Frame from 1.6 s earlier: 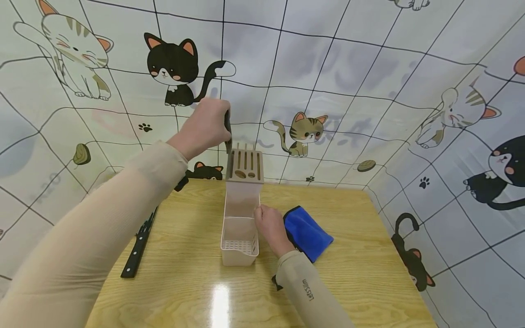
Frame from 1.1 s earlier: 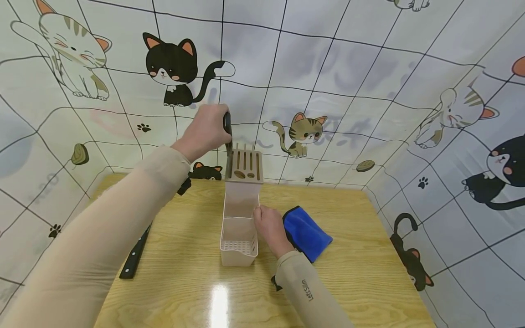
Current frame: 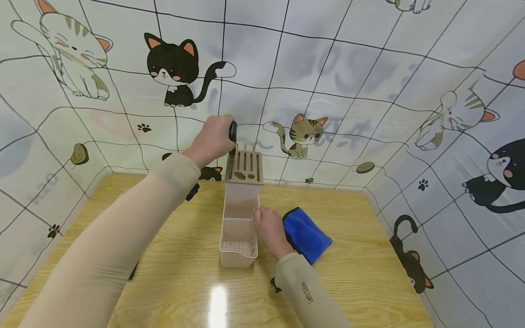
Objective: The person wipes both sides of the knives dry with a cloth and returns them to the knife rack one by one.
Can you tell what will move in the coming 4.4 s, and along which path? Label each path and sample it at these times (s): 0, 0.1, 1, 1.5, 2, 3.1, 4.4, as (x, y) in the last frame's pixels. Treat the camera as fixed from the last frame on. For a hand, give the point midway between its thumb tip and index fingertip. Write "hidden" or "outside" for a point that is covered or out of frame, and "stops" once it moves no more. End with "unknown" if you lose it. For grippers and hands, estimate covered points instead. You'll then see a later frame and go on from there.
cleaver with striped blade: (141, 237) (141, 237) (141, 237) (141, 237) (141, 237) (141, 237) (136, 224)
left hand: (232, 138) (232, 138) (231, 139) (230, 139) (231, 140) (164, 175) (144, 231)
right hand: (263, 216) (263, 216) (262, 216) (262, 215) (262, 216) (265, 215) (304, 227)

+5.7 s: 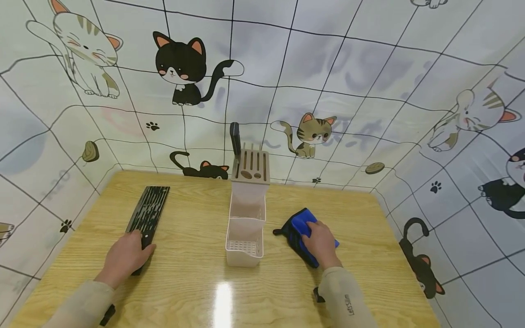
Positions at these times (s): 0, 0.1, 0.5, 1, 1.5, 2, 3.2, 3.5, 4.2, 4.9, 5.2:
cleaver with striped blade: (146, 221) (146, 221) (146, 222) (164, 219) (185, 212) (197, 204) (228, 197) (239, 188) (250, 183) (250, 185) (252, 186)
blue and black cloth: (304, 234) (305, 234) (305, 235) (304, 234) (304, 235) (303, 234) (300, 223) (300, 216) (295, 193) (285, 175) (280, 171)
left hand: (149, 244) (148, 244) (147, 243) (162, 242) (177, 237) (183, 235) (207, 232) (215, 224) (231, 213) (237, 212) (239, 214)
right hand: (309, 231) (309, 231) (309, 231) (309, 231) (309, 232) (308, 230) (311, 212) (311, 206) (308, 185) (295, 162) (287, 158)

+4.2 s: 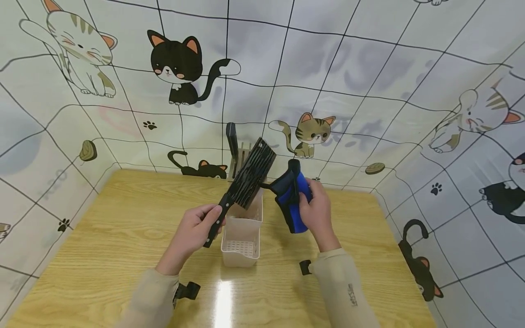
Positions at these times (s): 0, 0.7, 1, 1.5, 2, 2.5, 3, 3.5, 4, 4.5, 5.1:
cleaver with striped blade: (245, 184) (246, 186) (248, 187) (250, 190) (253, 191) (252, 189) (252, 185) (247, 177) (248, 173) stops
blue and black cloth: (292, 194) (282, 176) (276, 172) (275, 172) (278, 171) (273, 180) (266, 183) (268, 187) (279, 188) (278, 189) (282, 191)
left hand: (226, 214) (233, 213) (235, 215) (237, 220) (240, 221) (239, 218) (239, 214) (235, 210) (234, 208) (235, 210) (239, 212)
right hand: (305, 186) (292, 163) (284, 159) (279, 161) (281, 160) (271, 168) (258, 180) (254, 187) (266, 186) (268, 187) (273, 189)

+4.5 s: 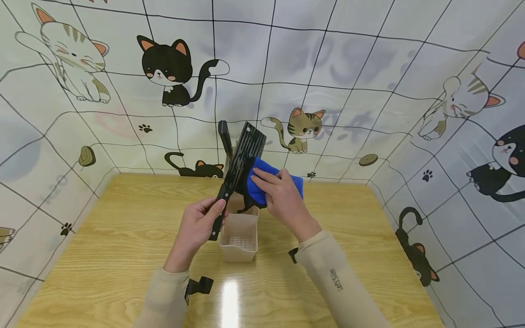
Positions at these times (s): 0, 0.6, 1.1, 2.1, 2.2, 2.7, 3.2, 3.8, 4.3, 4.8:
cleaver with striped blade: (241, 168) (244, 169) (248, 173) (250, 180) (248, 180) (245, 173) (243, 171) (240, 168) stops
blue and black cloth: (271, 183) (274, 185) (275, 177) (268, 164) (268, 164) (272, 171) (262, 176) (268, 180) (265, 183) (259, 182)
left hand: (229, 205) (234, 207) (234, 209) (238, 212) (236, 211) (231, 207) (230, 206) (226, 203) stops
right hand: (260, 182) (265, 183) (277, 165) (273, 149) (273, 151) (270, 161) (255, 168) (263, 173) (259, 176) (253, 180)

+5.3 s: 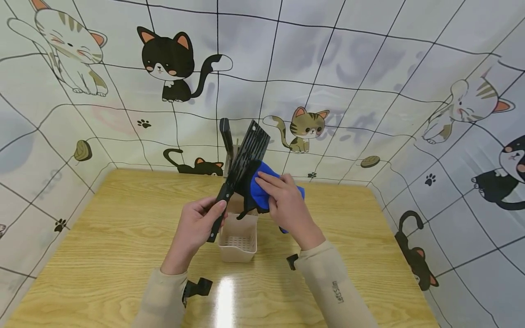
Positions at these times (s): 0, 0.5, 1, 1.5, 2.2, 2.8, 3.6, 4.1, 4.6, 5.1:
cleaver with striped blade: (244, 166) (248, 171) (247, 171) (247, 167) (250, 174) (250, 174) (251, 175) (253, 178) stops
blue and black cloth: (270, 190) (264, 190) (269, 186) (281, 184) (290, 176) (287, 173) (278, 184) (269, 183) (265, 183) (264, 184)
left hand: (231, 205) (234, 208) (230, 209) (236, 208) (239, 212) (241, 218) (238, 216) (239, 218) stops
right hand: (266, 185) (262, 186) (269, 177) (288, 173) (300, 167) (293, 163) (268, 177) (252, 180) (243, 189) (242, 191)

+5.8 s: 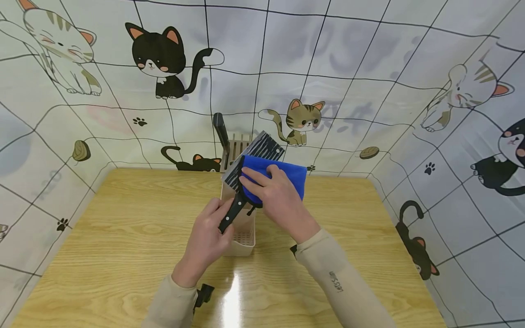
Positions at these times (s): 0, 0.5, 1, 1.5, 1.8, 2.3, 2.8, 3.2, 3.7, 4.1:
blue and black cloth: (272, 180) (276, 180) (286, 172) (282, 175) (276, 180) (281, 174) (288, 168) (293, 167) (285, 177) (292, 171)
right hand: (253, 184) (256, 184) (265, 173) (260, 177) (255, 183) (261, 175) (270, 166) (278, 163) (269, 174) (276, 167)

